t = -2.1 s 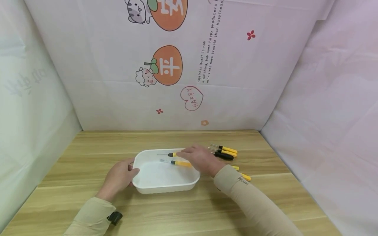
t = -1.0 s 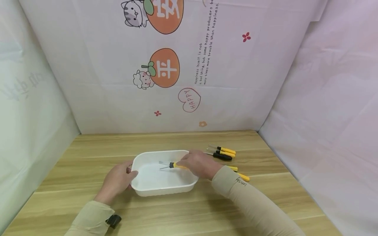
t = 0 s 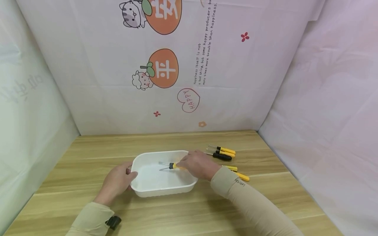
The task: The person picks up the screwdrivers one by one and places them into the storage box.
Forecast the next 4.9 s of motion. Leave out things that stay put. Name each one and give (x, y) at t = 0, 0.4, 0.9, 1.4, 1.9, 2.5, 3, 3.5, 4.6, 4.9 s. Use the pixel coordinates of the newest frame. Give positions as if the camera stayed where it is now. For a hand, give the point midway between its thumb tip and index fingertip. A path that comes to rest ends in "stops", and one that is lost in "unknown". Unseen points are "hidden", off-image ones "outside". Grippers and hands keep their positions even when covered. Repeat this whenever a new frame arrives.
right hand: (185, 167) (185, 167) (185, 166) (185, 163) (186, 158) (191, 151) (196, 147) (201, 145) (213, 142) (215, 142)

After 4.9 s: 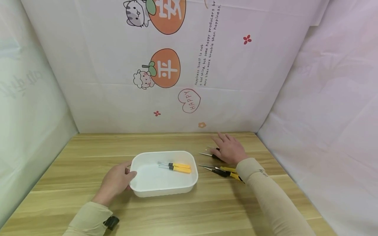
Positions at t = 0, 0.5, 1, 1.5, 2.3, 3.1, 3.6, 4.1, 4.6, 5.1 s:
right hand: (215, 143) (220, 144) (224, 145) (228, 147) (231, 148) (230, 149) stops

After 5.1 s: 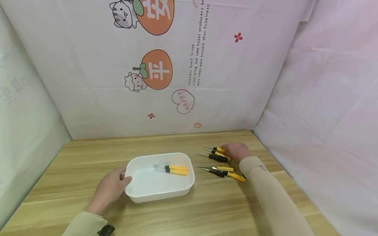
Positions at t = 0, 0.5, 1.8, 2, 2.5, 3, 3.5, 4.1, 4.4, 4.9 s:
small yellow screwdriver with black collar: (219, 149) (218, 148) (210, 144) (208, 143) (203, 143) (197, 144) (191, 145) (184, 148) (179, 150) (172, 156)
right hand: (226, 151) (225, 150) (218, 145) (216, 145) (212, 144) (207, 144) (200, 146) (194, 148) (190, 150) (182, 156)

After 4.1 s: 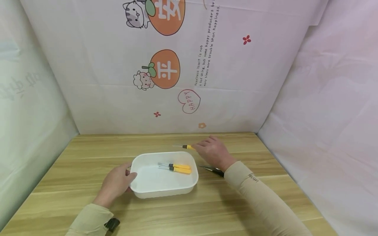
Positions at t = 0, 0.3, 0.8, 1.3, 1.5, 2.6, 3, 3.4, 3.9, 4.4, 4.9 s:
small yellow screwdriver with black collar: (189, 147) (185, 149) (177, 154) (174, 160) (175, 164) (177, 170) (177, 171) (177, 171) (176, 171) (177, 171) (175, 174)
right hand: (198, 148) (195, 149) (187, 154) (185, 160) (185, 162) (187, 170) stops

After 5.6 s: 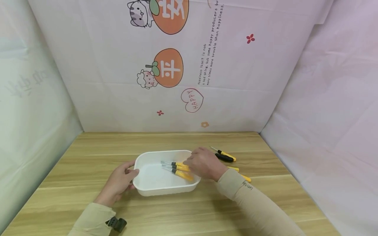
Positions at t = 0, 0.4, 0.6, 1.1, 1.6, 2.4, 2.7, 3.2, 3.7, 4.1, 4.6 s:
right hand: (191, 165) (194, 160) (196, 157) (203, 150) (211, 146) (221, 145) (224, 147) (227, 148) (231, 150) stops

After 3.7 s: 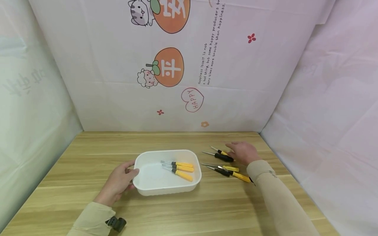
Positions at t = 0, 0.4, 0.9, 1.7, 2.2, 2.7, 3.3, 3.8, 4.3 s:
small yellow screwdriver with black collar: (224, 153) (224, 153) (224, 153) (224, 153) (224, 153) (225, 154) (224, 151) (221, 148) (217, 147)
right hand: (231, 150) (232, 151) (232, 152) (231, 154) (230, 156) (232, 156) (232, 155) (228, 150) (223, 149)

